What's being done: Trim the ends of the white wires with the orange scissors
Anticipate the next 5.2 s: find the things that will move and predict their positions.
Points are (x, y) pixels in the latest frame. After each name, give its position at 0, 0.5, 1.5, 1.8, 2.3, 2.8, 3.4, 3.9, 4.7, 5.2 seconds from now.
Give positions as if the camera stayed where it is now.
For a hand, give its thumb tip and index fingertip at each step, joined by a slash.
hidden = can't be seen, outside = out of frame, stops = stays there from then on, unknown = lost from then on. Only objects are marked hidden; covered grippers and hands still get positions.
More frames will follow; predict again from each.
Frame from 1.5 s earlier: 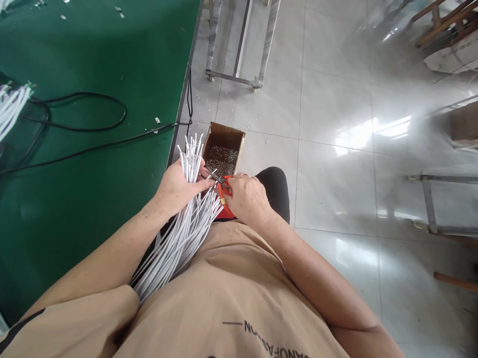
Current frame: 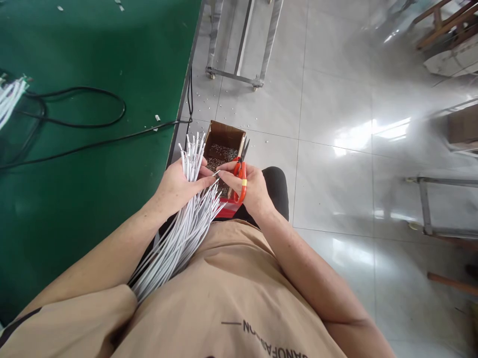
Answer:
orange-handled scissors: (240, 169) (236, 172) (243, 170) (241, 164) (236, 158) (243, 160) (226, 176) (229, 178) (241, 165) (231, 166)
right hand: (221, 172)/(220, 173) (217, 172)/(214, 176) (220, 167)/(224, 181) (222, 166)/(221, 170) (215, 161)/(218, 169) (222, 159)/(229, 175) (225, 181)/(234, 187) (229, 182)/(238, 188) (223, 170)/(219, 172) (214, 173)/(213, 176)

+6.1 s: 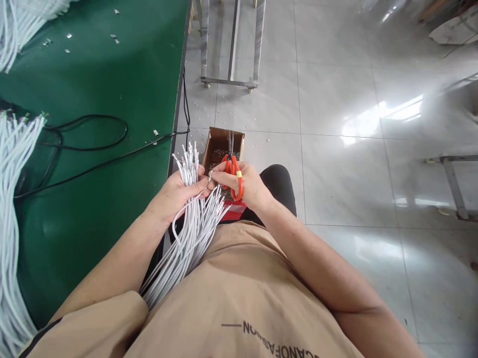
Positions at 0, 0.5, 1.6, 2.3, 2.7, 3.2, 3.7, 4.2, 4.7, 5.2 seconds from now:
orange-handled scissors: (233, 166) (213, 170) (235, 169) (240, 166) (216, 163) (221, 175) (220, 177) (221, 179) (226, 162) (220, 163)
left hand: (213, 180)/(203, 177) (215, 186)/(203, 175) (210, 179)/(199, 176) (207, 178)/(204, 170) (209, 177)/(195, 174) (207, 176)/(193, 171) (208, 177)/(195, 172) (208, 175)/(196, 170) (209, 175)/(197, 170) (209, 181)/(200, 175)
right hand: (212, 174)/(213, 178) (207, 175)/(213, 180) (214, 170)/(216, 179) (230, 169)/(228, 170) (206, 167)/(210, 175) (220, 178)/(227, 184) (219, 180)/(229, 187) (221, 183)/(229, 188) (215, 168)/(210, 166) (210, 171)/(216, 178)

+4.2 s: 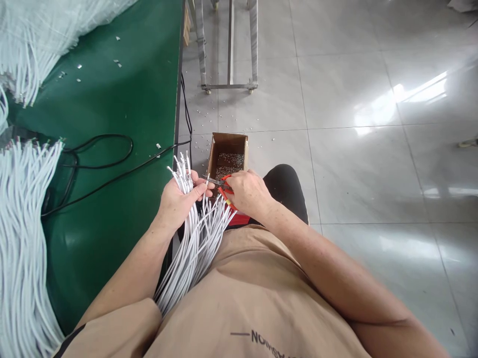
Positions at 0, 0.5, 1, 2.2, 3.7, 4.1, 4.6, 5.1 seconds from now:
orange-handled scissors: (224, 186) (226, 169) (220, 171) (221, 175) (225, 171) (224, 173) (222, 169) (223, 184)
right hand: (224, 190)/(232, 194) (216, 177)/(211, 175) (211, 180)/(217, 186) (215, 183)/(217, 187) (209, 178)/(206, 179) (213, 182)/(213, 187) (207, 175)/(209, 182) (224, 187)/(227, 190)

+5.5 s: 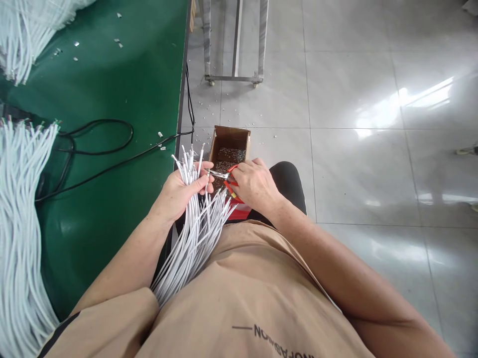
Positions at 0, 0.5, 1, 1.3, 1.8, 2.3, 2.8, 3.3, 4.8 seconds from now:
orange-handled scissors: (229, 178) (229, 181) (230, 179) (229, 179) (227, 181) (227, 180) (229, 162) (238, 167) (228, 178)
left hand: (211, 177)/(212, 166) (212, 176)/(211, 167) (213, 179)/(211, 166) (212, 177)/(212, 167) (213, 177)/(211, 166) (213, 177)/(211, 166) (216, 180)/(209, 159) (215, 181)/(211, 164) (213, 179)/(198, 173)
right hand: (229, 178)/(237, 182) (231, 179)/(239, 187) (233, 180)/(238, 183) (234, 179)/(240, 184) (225, 182)/(236, 187) (227, 181)/(235, 185) (214, 169)/(222, 177) (221, 162)/(230, 177) (225, 180)/(233, 187)

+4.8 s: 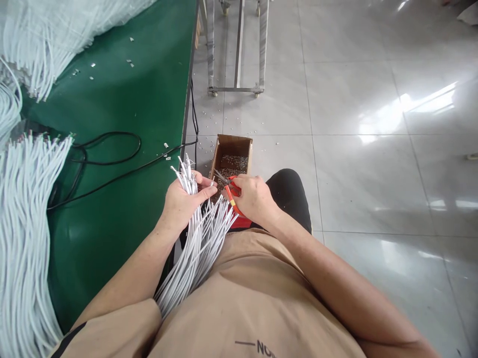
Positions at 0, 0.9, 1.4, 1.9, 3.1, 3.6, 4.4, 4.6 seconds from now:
orange-handled scissors: (230, 187) (228, 191) (237, 180) (234, 178) (233, 172) (235, 174) (232, 178) (231, 178)
left hand: (216, 188)/(201, 183) (212, 187)/(205, 185) (216, 184)/(210, 176) (218, 189)/(214, 174) (216, 185)/(206, 180) (217, 187)/(206, 182) stops
right hand: (227, 189)/(235, 196) (230, 194)/(235, 198) (227, 184)/(226, 186) (222, 183)/(220, 188) (217, 178)/(217, 179) (219, 184)/(213, 184) stops

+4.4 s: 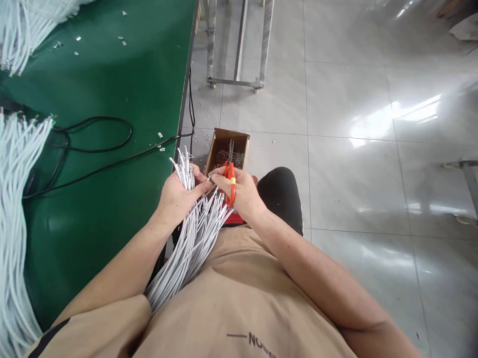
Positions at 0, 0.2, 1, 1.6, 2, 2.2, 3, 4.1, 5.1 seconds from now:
bundle of white wires: (192, 231) (192, 230) (192, 231) (192, 231) (192, 232) (191, 231) (191, 231) (194, 248) (195, 246)
orange-handled scissors: (230, 173) (229, 173) (227, 182) (230, 184) (227, 177) (228, 183) (234, 174) (240, 177) (228, 188)
left hand: (213, 183)/(200, 177) (212, 182)/(200, 177) (212, 180)/(210, 168) (212, 181)/(211, 170) (213, 182)/(209, 169) (211, 182)/(209, 170) (214, 183)/(211, 167) (220, 192)/(218, 178) (218, 190)/(204, 182)
right hand: (215, 178)/(211, 179) (216, 179)/(211, 179) (230, 183)/(234, 187) (236, 183)/(240, 191) (225, 179)/(231, 185) (234, 182)/(236, 186) (226, 175)/(232, 183) (220, 183)/(221, 181) (228, 192)/(235, 196)

